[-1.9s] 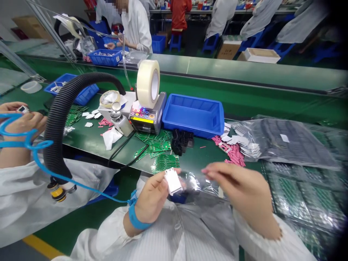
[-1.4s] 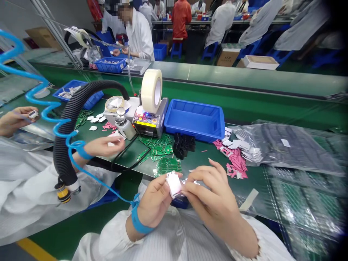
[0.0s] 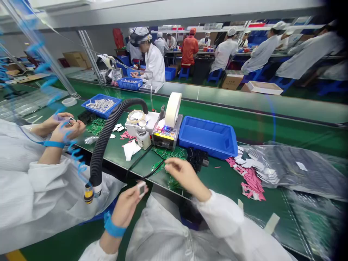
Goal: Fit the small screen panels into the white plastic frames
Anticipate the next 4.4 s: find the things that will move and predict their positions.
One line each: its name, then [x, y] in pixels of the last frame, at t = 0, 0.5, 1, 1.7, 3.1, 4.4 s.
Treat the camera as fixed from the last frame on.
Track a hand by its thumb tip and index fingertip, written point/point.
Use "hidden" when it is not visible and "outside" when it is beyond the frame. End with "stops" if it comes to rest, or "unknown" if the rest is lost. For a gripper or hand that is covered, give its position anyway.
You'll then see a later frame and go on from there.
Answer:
white plastic frame with screen: [142, 189] [95, 203] [163, 184] [182, 190] [168, 194] hidden
left hand: [137, 191]/[139, 182] [94, 206]/[93, 196] [161, 183]/[163, 177] [180, 191]/[181, 181] [167, 190]/[171, 186] [190, 191]/[191, 181]
right hand: [166, 166]/[167, 165] [168, 141]/[166, 142] [169, 199]/[172, 207] [189, 185]/[190, 192] [182, 172]/[182, 173] [196, 216]/[189, 193]

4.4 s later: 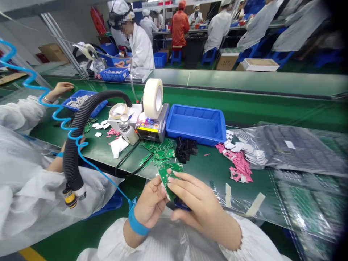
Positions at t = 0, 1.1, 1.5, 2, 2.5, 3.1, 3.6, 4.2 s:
green circuit board: [168, 182] [236, 123] [248, 113] stops
white plastic frame: hidden hidden hidden [189, 184] [160, 187] [88, 203] [85, 200] [152, 243]
small dark screen panel: hidden hidden hidden hidden hidden hidden [86, 199] [177, 218]
left hand: [168, 186]/[172, 174] [148, 176]/[145, 173] [167, 174]/[166, 172] [188, 187]/[187, 175] [153, 181]/[163, 174] [89, 203]/[92, 193] [88, 202]/[88, 191] [147, 242]/[166, 233]

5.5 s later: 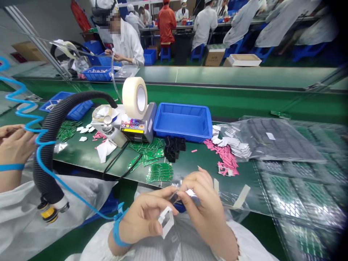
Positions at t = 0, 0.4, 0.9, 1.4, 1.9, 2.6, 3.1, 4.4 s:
white plastic frame: [166, 221] [159, 198] [157, 201] [147, 215] [158, 235] [162, 218] [149, 188] [163, 196]
small dark screen panel: [174, 197] [168, 187] [169, 189] [167, 204] [168, 203] [168, 195] [163, 182] [163, 196]
left hand: [163, 231]/[178, 213] [154, 196]/[167, 192] [150, 195]/[166, 193] [141, 206]/[160, 211] [154, 253]/[172, 225] [158, 224]/[173, 209] [143, 179]/[158, 183] [159, 193]/[169, 183]
right hand: [182, 188]/[181, 196] [182, 191]/[180, 199] [171, 200]/[170, 180] [177, 221]/[171, 192] [175, 189]/[174, 197] [174, 188]/[174, 197] [183, 183]/[184, 189] [169, 207]/[165, 186]

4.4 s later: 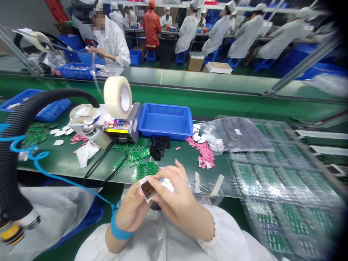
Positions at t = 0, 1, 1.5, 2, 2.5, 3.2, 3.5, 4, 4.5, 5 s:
white plastic frame: [148, 189] [151, 185] [149, 183] [153, 199] [149, 199] [139, 197] [150, 193] [151, 180] [154, 177] [154, 180]
small dark screen panel: [148, 189] [151, 185] [149, 183] [153, 199] [149, 198] [139, 197] [150, 193] [150, 182] hidden hidden
white backing sheet: hidden hidden hidden [160, 181] [150, 178] [154, 184] [164, 180] [155, 180] [154, 175] [154, 179]
pink connector strip: [178, 149] [178, 149] [178, 149] [178, 149] [178, 149] [178, 149] [178, 149] [178, 149] [178, 149] [170, 160]
left hand: [144, 187]/[154, 177] [146, 181]/[153, 175] [144, 181]/[150, 175] [145, 198]/[161, 190] [142, 199]/[157, 192] [131, 194]/[148, 191] [143, 189]/[157, 185] [149, 184]/[155, 171] [153, 178]/[156, 170] [149, 176]/[156, 172]
right hand: [153, 199]/[149, 180] [195, 141]/[196, 138] [196, 135]/[199, 136] [165, 176]/[161, 164] [153, 177]/[147, 176] [161, 183]/[155, 177] [168, 179]/[158, 176] [158, 183]/[154, 179] [155, 180]/[151, 179] [177, 145]/[178, 148]

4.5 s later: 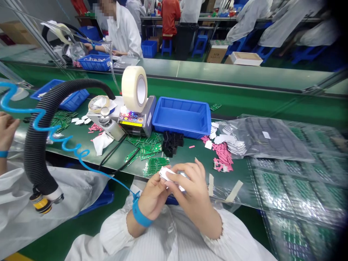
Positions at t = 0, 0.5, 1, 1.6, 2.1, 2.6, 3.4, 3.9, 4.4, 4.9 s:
white plastic frame: [166, 175] [166, 178] [160, 180] [149, 173] [151, 179] [129, 186] [70, 201] [123, 181] [130, 184] [130, 181]
small dark screen panel: hidden hidden hidden hidden hidden hidden [70, 201] [123, 181] [130, 184] [130, 181]
white backing sheet: [166, 174] [166, 178] [160, 180] [149, 172] [151, 179] hidden hidden hidden hidden hidden
pink connector strip: [192, 146] [183, 159] [167, 180] [154, 178] [158, 182] hidden hidden hidden hidden hidden
left hand: [165, 177]/[168, 168] [161, 174]/[168, 171] [156, 179]/[165, 170] [146, 172]/[151, 163] [150, 182]/[150, 165] [126, 192]/[131, 181] [64, 206]/[66, 196] [119, 180]/[120, 171] [127, 183]/[132, 172] [127, 180]/[131, 170]
right hand: [167, 179]/[163, 177] [191, 143]/[191, 147] [176, 176]/[171, 183] [158, 184]/[156, 174] [158, 185]/[158, 180] [128, 191]/[128, 187] [138, 129]/[138, 130] [118, 207]/[121, 213] [134, 180]/[135, 188] [135, 173]/[138, 177]

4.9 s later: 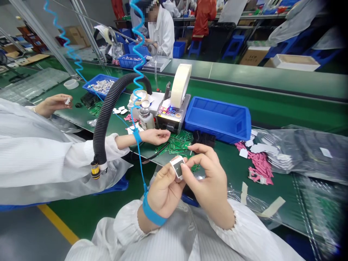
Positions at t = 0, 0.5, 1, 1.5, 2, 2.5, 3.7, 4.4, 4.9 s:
white plastic frame: [178, 167] [177, 184] [166, 170] [176, 170] hidden hidden hidden hidden hidden
white backing sheet: hidden hidden [166, 169] [176, 170] hidden hidden hidden hidden hidden
pink connector strip: hidden hidden [167, 175] [176, 175] hidden hidden hidden hidden hidden
green circuit board: hidden hidden hidden [190, 157] [207, 170] [209, 168] [276, 109] [299, 116] [299, 116]
white plastic frame: hidden hidden hidden hidden hidden hidden hidden [221, 189] [190, 183]
left hand: [177, 166]/[178, 158] [176, 180]/[181, 179] [165, 167]/[171, 165] [174, 167]/[178, 168] [188, 177]/[193, 171] [187, 173]/[190, 166] [185, 164]/[183, 162] [208, 180]/[218, 185] [192, 180]/[194, 178]
right hand: [184, 161]/[187, 166] [177, 190]/[173, 174] [182, 163]/[182, 160] [190, 157]/[186, 160] [200, 190]/[194, 184] [205, 188]/[195, 184] [263, 120]/[267, 120] [230, 192]/[225, 195] [214, 146]/[216, 145]

